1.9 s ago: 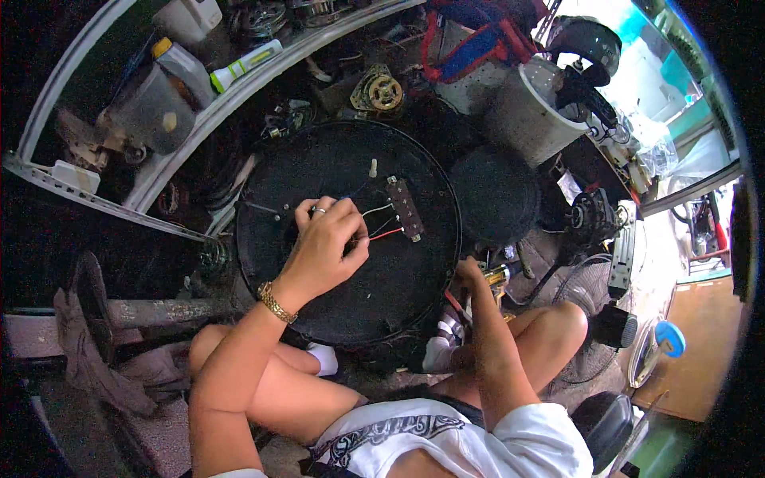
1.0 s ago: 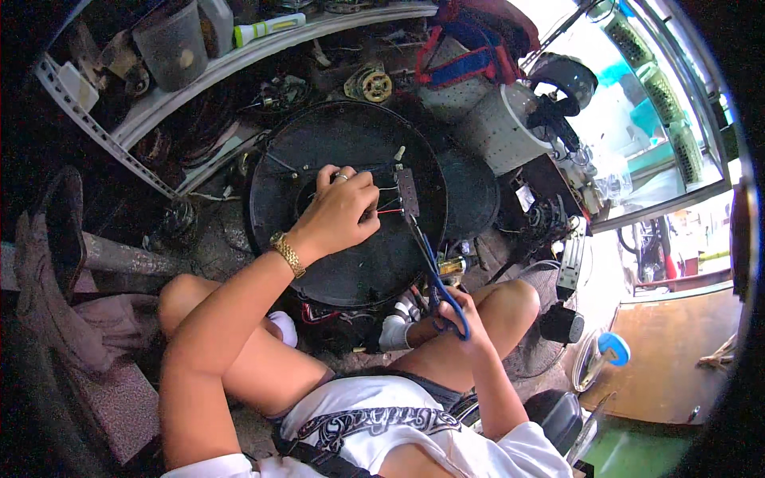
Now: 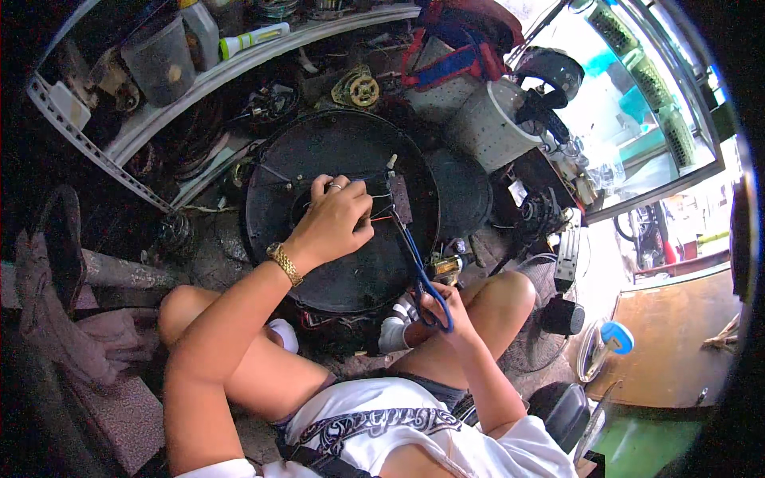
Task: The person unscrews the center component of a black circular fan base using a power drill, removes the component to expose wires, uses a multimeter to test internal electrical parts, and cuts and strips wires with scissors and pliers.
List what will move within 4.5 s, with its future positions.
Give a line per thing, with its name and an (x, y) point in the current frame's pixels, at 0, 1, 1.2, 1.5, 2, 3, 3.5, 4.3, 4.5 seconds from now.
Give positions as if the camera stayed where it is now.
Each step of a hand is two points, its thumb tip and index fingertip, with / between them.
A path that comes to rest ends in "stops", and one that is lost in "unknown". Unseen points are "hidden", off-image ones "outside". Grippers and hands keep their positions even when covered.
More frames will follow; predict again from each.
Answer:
blue-handled scissors: (422, 275) (431, 271) (429, 268) (429, 269) (429, 270) (430, 258) (431, 260) (451, 269) (450, 253)
bunch of thin fan wires: (379, 207) (382, 206) (382, 206) (383, 205) (384, 206) (387, 205) (387, 205) (364, 167) (357, 166)
left hand: (368, 222)/(360, 217) (368, 223)/(363, 215) (370, 223)/(363, 216) (369, 223)/(364, 215) (371, 224)/(366, 215) (375, 223)/(368, 214) (374, 223)/(369, 212) (376, 188)/(368, 172) (371, 177)/(365, 156)
right hand: (419, 298)/(419, 301) (426, 289)/(424, 294) (426, 285)/(421, 288) (425, 285)/(420, 288) (420, 290)/(421, 295) (425, 277)/(424, 279) (422, 281)/(425, 285) (451, 300)/(448, 282) (447, 282)/(445, 256)

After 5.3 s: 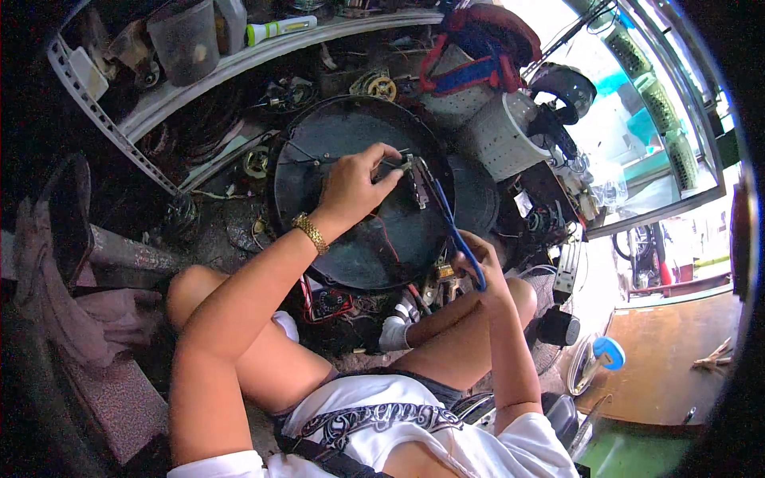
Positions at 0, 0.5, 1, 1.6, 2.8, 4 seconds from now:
blue-handled scissors: (453, 231) (475, 239) (412, 264) stops
round black fan base: (363, 195) (347, 171) (313, 156) (319, 142) stops
rectangular fan switch block: (418, 189) (398, 147) (366, 117) stops
red multimeter: (329, 301) (329, 301) (329, 301) (324, 287) outside hidden
bunch of thin fan wires: (388, 167) (342, 135) (292, 113) (293, 128) (312, 124) (308, 120)
left hand: (392, 169)/(390, 158) (355, 129)/(353, 125) (313, 111)/(317, 97) (294, 123)/(305, 108) (313, 128)/(330, 108) (306, 122)/(332, 113)
right hand: (454, 254)/(449, 234) (459, 250)/(459, 247) (407, 277)/(418, 275) (327, 300)/(334, 295) outside (424, 130)/(433, 110)

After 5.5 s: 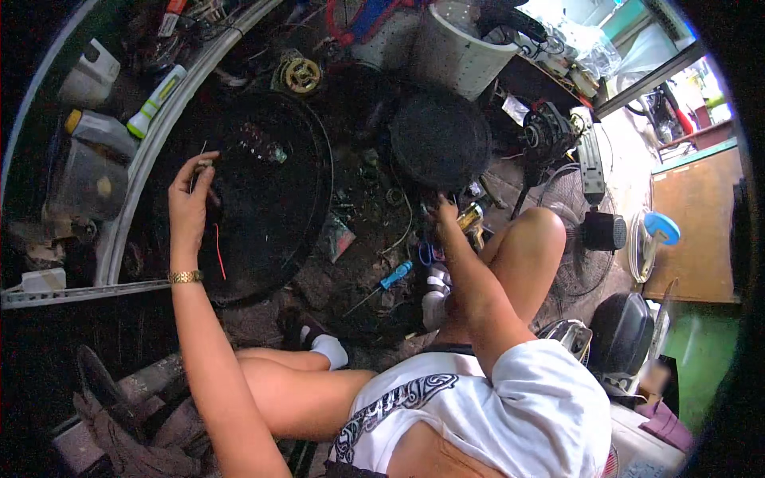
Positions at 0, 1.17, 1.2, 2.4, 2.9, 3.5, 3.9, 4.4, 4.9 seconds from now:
orange-handled pliers: hidden (428, 165) (437, 169) (342, 142) (343, 145) (353, 157) (359, 159) stops
round black bucket lid: (439, 141) (368, 77) stops
bunch of thin fan wires: (203, 170) (194, 184) (198, 179) (271, 179) (280, 174) (287, 186) stops
left hand: (224, 152)/(227, 141) (228, 162)/(233, 152) (221, 167)/(226, 157) (282, 173)/(282, 165) (286, 173)/(287, 160) (294, 187)/(293, 172) (299, 190)/(299, 176) stops
right hand: (453, 186)/(454, 190) (415, 127)/(432, 118) (416, 141)/(434, 132) (400, 140)/(370, 126) (399, 137)/(372, 123) (413, 158)/(378, 110) (415, 159)/(381, 117) (409, 166)/(385, 126) (409, 162)/(386, 115)

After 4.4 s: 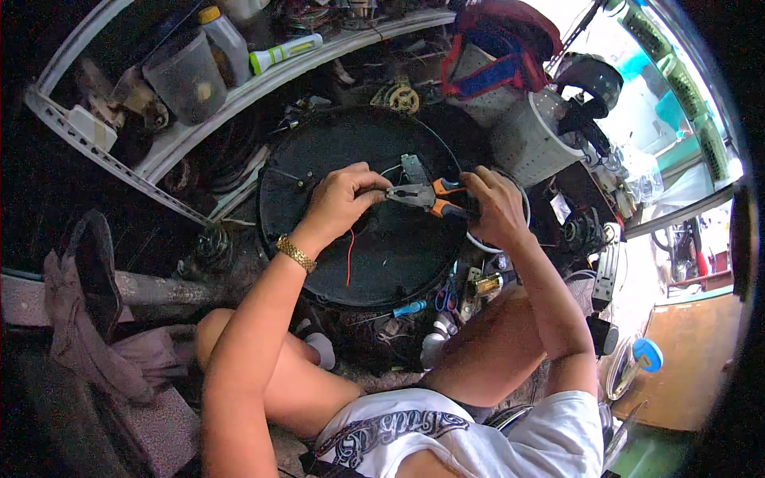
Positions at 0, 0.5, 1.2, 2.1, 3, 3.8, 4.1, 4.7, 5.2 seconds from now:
rectangular fan switch block: (414, 168) (414, 168) (414, 168) (414, 168) (414, 168) (415, 184) (432, 260) stops
orange-handled pliers: (432, 197) (431, 194) (436, 196) (499, 223) hidden hidden hidden hidden hidden
bunch of thin fan wires: (375, 192) (376, 187) (380, 191) (356, 172) (346, 169) (341, 166) (345, 174) (369, 224) (351, 226)
left hand: (382, 195)/(386, 185) (381, 194)/(384, 183) (382, 198)/(387, 186) (363, 181)/(361, 176) (355, 168)/(355, 171) (336, 148)/(351, 139) (350, 176)/(355, 139) (371, 234)/(377, 235) (362, 225)/(370, 230)
right hand: (468, 213)/(465, 175) (469, 210)/(471, 167) (471, 213)/(467, 172) (489, 249)/(497, 213) (486, 191)/(493, 181) (399, 184)/(409, 171) (361, 254)/(378, 245) (389, 222)/(394, 225) (486, 269)/(486, 270)

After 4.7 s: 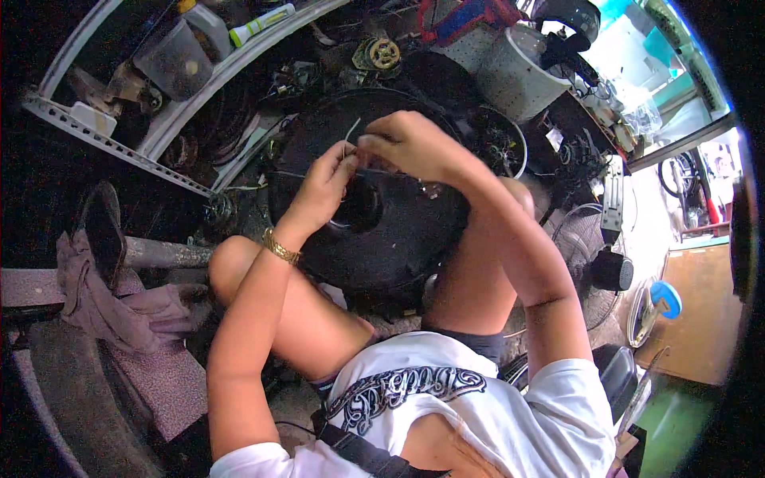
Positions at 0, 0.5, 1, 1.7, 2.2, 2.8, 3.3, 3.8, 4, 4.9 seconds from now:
blue-handled scissors: hidden hidden hidden (561, 189) (428, 177) (428, 178) (426, 177) (425, 188) (434, 195) (429, 184)
bunch of thin fan wires: (353, 146) (334, 147) (345, 139) (344, 147) (340, 156) (345, 156) (347, 156) (344, 156) (349, 153) (356, 161)
left hand: (357, 156)/(363, 157) (344, 144)/(353, 150) (358, 141)/(362, 135) (360, 148)/(361, 147) (360, 153)/(364, 152) (367, 156)/(365, 161) (370, 157)/(370, 156) (365, 155)/(367, 158) (369, 154)/(372, 158) (365, 155)/(377, 165)
right hand: (370, 139)/(377, 145) (491, 208)/(491, 209) (475, 223)/(473, 225) (546, 206)/(557, 177) (449, 215)/(454, 168) (448, 211)/(447, 170) (455, 210)/(445, 168) (438, 222)/(437, 181) (430, 233)/(432, 198) (438, 227)/(448, 177)

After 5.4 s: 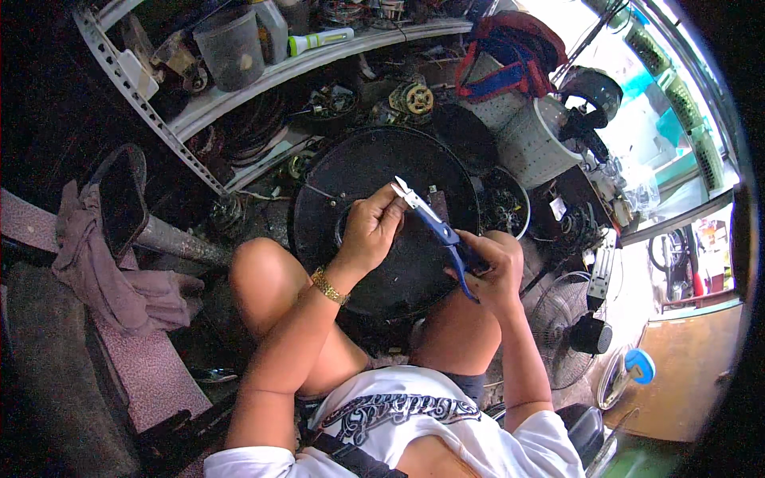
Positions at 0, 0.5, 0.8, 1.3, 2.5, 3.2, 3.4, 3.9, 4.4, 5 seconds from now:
blue-handled scissors: (445, 234) (442, 249) (455, 249) (445, 242) (450, 241) (450, 230) stops
bunch of thin fan wires: (396, 197) (402, 200) (413, 206) (401, 210) (397, 197) stops
right hand: (450, 271)/(461, 234) (437, 289)/(441, 255) (450, 288)/(444, 258) (445, 282)/(456, 240) (462, 278)/(475, 236) (462, 266)/(471, 227) (462, 266)/(472, 227) (468, 263)/(471, 230) stops

